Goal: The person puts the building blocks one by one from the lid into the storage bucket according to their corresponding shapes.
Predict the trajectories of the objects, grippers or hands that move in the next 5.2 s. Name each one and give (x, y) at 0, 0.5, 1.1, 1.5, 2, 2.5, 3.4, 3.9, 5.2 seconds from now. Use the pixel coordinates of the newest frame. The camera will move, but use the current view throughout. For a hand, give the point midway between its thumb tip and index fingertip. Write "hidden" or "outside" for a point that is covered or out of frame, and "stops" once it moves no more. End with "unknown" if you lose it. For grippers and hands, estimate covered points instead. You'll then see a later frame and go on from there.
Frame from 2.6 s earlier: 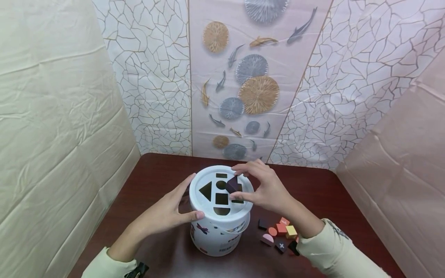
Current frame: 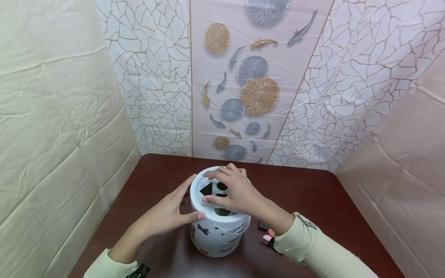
right hand: (209, 188) (216, 188) (233, 189) (246, 187) (260, 187) (269, 191) (270, 207) (269, 220) (268, 237)

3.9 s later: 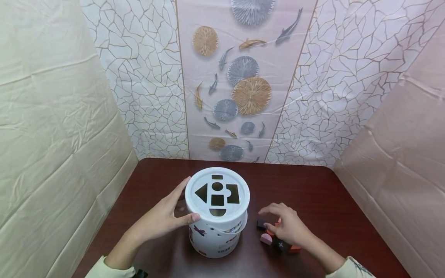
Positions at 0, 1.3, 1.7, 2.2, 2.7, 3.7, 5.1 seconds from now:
pink semicircle block: (266, 239) (263, 236) (262, 232) (261, 237) (265, 231) (266, 205) (247, 196)
right hand: (266, 218) (265, 235) (263, 230) (261, 238) (261, 232) (267, 203) (249, 195)

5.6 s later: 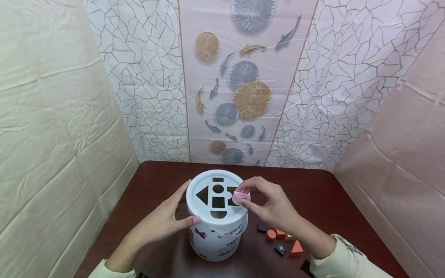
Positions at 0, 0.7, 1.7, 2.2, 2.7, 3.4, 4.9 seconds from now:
pink semicircle block: (241, 198) (229, 198) (220, 205) (218, 208) hidden hidden hidden
right hand: (244, 196) (233, 196) (223, 203) (221, 206) (220, 207) (227, 206) (284, 210)

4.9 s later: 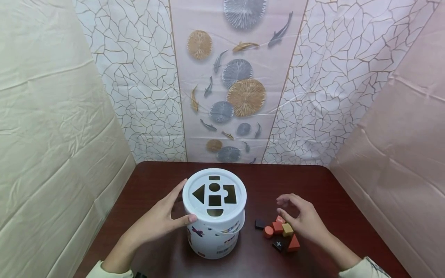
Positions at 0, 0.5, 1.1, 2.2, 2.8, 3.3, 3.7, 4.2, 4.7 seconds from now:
yellow cube block: (287, 229) (287, 229) (287, 230) (283, 209) (269, 198) (254, 192) (242, 190) (227, 190) (216, 193)
right hand: (281, 206) (287, 215) (286, 229) (287, 208) (275, 196) (259, 190) (246, 189) (231, 187) (222, 190)

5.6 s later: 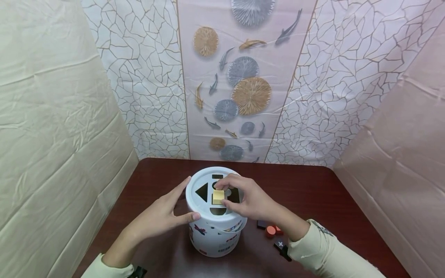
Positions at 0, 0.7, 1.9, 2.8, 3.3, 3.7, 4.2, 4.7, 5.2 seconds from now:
orange square block with white lettering: (284, 222) (284, 222) (284, 222) (284, 222) (284, 222) (284, 220) (285, 219) (288, 215) (285, 208)
right hand: (223, 195) (225, 193) (256, 195) (276, 205) (287, 215) (287, 221) (285, 222) (290, 213) (288, 206)

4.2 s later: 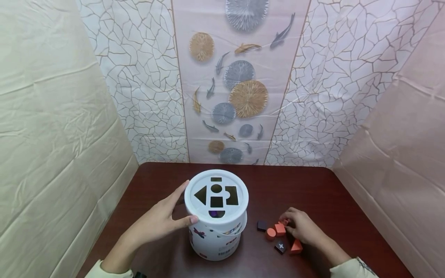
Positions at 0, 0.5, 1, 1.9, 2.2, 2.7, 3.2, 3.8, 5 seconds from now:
orange square block with white lettering: (284, 221) (287, 217) (283, 209) (270, 197) (263, 194) (250, 191) (244, 191) (234, 191) (217, 197)
right hand: (285, 224) (289, 215) (287, 207) (274, 194) (269, 192) (256, 190) (249, 190) (239, 187) (223, 194)

